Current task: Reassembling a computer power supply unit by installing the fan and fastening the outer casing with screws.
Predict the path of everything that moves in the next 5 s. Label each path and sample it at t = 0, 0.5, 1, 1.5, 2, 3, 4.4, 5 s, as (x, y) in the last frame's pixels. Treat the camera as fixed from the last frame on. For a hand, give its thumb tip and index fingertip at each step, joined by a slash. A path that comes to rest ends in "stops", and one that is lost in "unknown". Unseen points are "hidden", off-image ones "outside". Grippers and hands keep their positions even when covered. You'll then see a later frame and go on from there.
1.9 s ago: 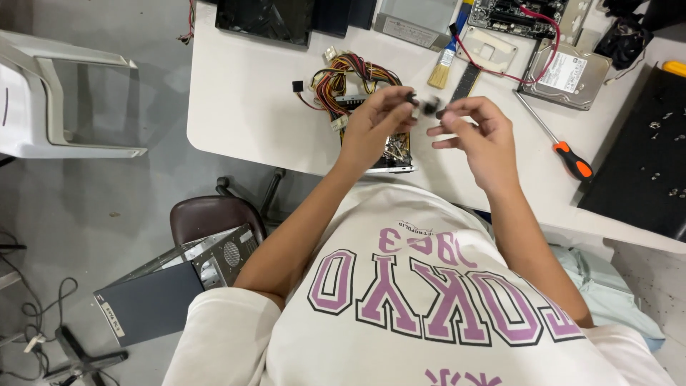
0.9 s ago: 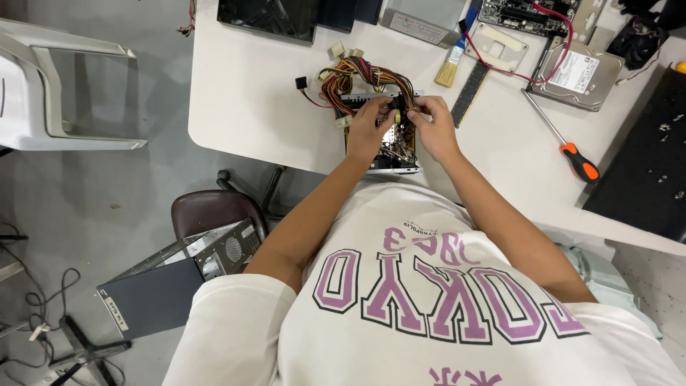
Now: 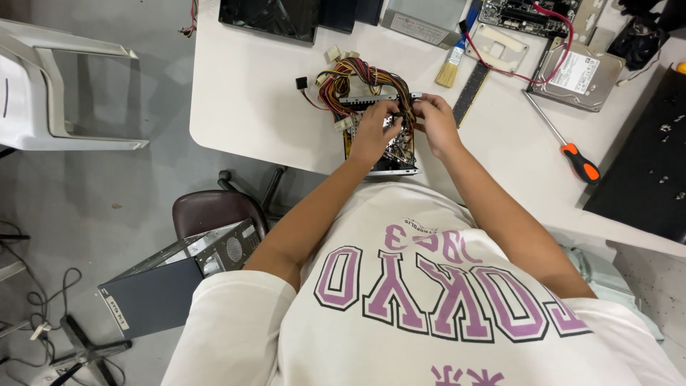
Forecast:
open power supply unit with cables: (386, 137) (386, 137) (386, 137) (386, 137) (385, 135) (383, 131) (371, 135) (376, 133)
left hand: (399, 117)/(394, 112) (397, 111)/(392, 107) (394, 110)/(392, 105) (399, 105)/(398, 100) (398, 104)/(401, 102) (389, 106)/(389, 101) (383, 102)/(384, 94) (389, 100)/(389, 94)
right hand: (413, 105)/(418, 97) (413, 105)/(423, 95) (412, 104)/(424, 95) (411, 104)/(422, 100) (410, 104)/(422, 97) (400, 104)/(416, 93) (397, 99)/(401, 102) (404, 101)/(405, 95)

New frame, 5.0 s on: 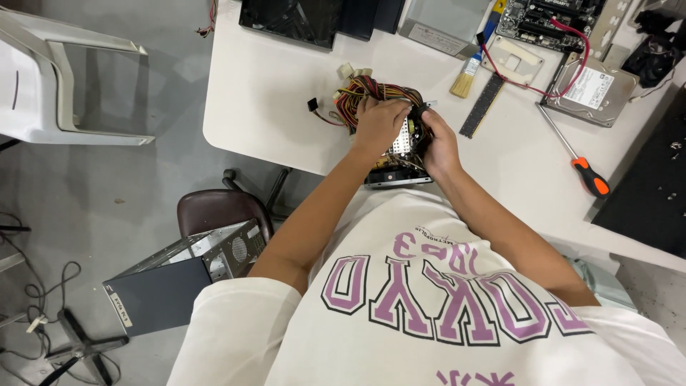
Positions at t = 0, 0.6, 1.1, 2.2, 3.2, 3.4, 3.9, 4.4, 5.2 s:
open power supply unit with cables: (397, 143) (397, 143) (399, 142) (405, 141) (401, 143) (404, 139) (419, 140) (447, 148) (446, 164)
small black plastic cable grommet: (421, 108) (418, 106) (419, 104) (423, 102) (418, 105) (425, 105) (436, 97) (446, 105) (442, 124)
left hand: (409, 110)/(409, 104) (409, 110)/(409, 103) (414, 108)/(408, 101) (418, 96)/(412, 106) (413, 99)/(408, 108) (402, 108)/(400, 107) (382, 119)/(370, 119) (431, 126)/(424, 101) (442, 118)/(446, 113)
right hand: (424, 111)/(423, 105) (425, 107)/(422, 109) (425, 106)/(417, 111) (429, 108)/(423, 112) (424, 109)/(414, 115) (431, 106)/(422, 107) (430, 103)/(435, 101) (451, 110)/(446, 104) (439, 133)/(439, 130)

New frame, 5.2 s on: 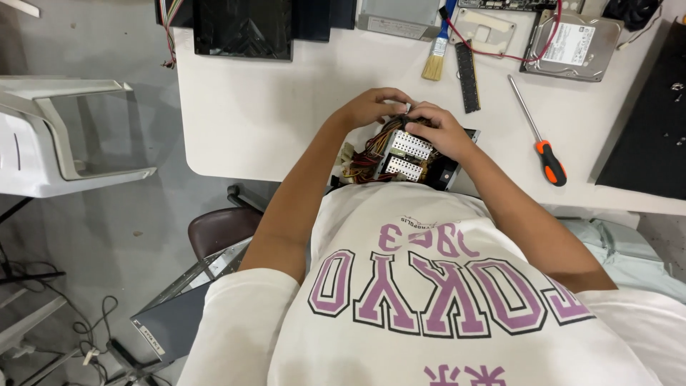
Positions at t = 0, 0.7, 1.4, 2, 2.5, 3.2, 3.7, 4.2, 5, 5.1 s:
small black plastic cable grommet: (407, 114) (391, 114) (397, 117) (394, 124) (391, 129) (395, 126) stops
left hand: (406, 108)/(411, 100) (396, 116)/(397, 103) (397, 117)/(395, 111) (395, 122)/(391, 111) (392, 139)/(381, 128) (395, 131)/(386, 115) (390, 107)/(384, 112) (390, 115)/(385, 115) (394, 126)/(391, 112) (393, 125)/(390, 112)
right hand: (405, 124)/(405, 121) (398, 114)/(404, 119) (402, 116)/(402, 117) (399, 124)/(399, 121) (393, 134)/(393, 124) (394, 128)/(394, 120) (397, 117)/(394, 120) (398, 120)/(397, 120) stops

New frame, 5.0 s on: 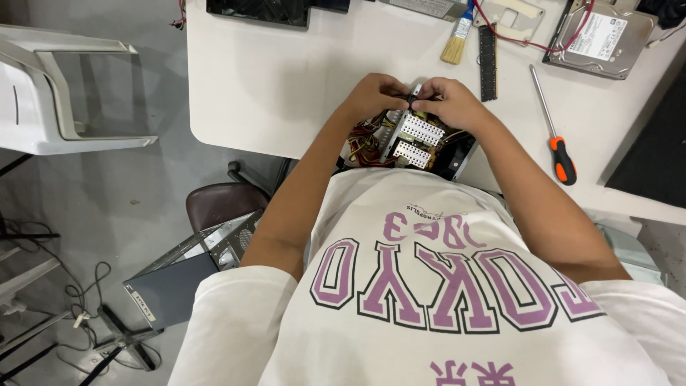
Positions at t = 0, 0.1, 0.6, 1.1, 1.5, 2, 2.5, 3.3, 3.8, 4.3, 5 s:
open power supply unit with cables: (423, 139) (424, 140) (424, 140) (424, 140) (424, 139) (424, 139) (423, 142) (390, 119) (381, 117) (379, 118) (376, 118)
small black plastic cable grommet: (412, 101) (411, 100) (412, 100) (412, 101) (413, 101) (413, 100) (401, 88) stops
left hand: (411, 107)/(409, 93) (410, 106)/(408, 93) (408, 102)/(407, 94) (405, 95)/(404, 95) (406, 99)/(405, 94) (407, 98)/(406, 93) (393, 105)/(385, 106) (338, 123)/(334, 126) (336, 108)/(335, 113) (308, 94)/(312, 99) (303, 91)/(304, 98)
right hand: (415, 110)/(417, 99) (414, 107)/(417, 98) (412, 105)/(416, 98) (419, 99)/(417, 102) (414, 107)/(419, 100) (414, 106)/(418, 98) (441, 119)/(445, 93) (411, 158)/(432, 140) (396, 161)/(419, 147) stops

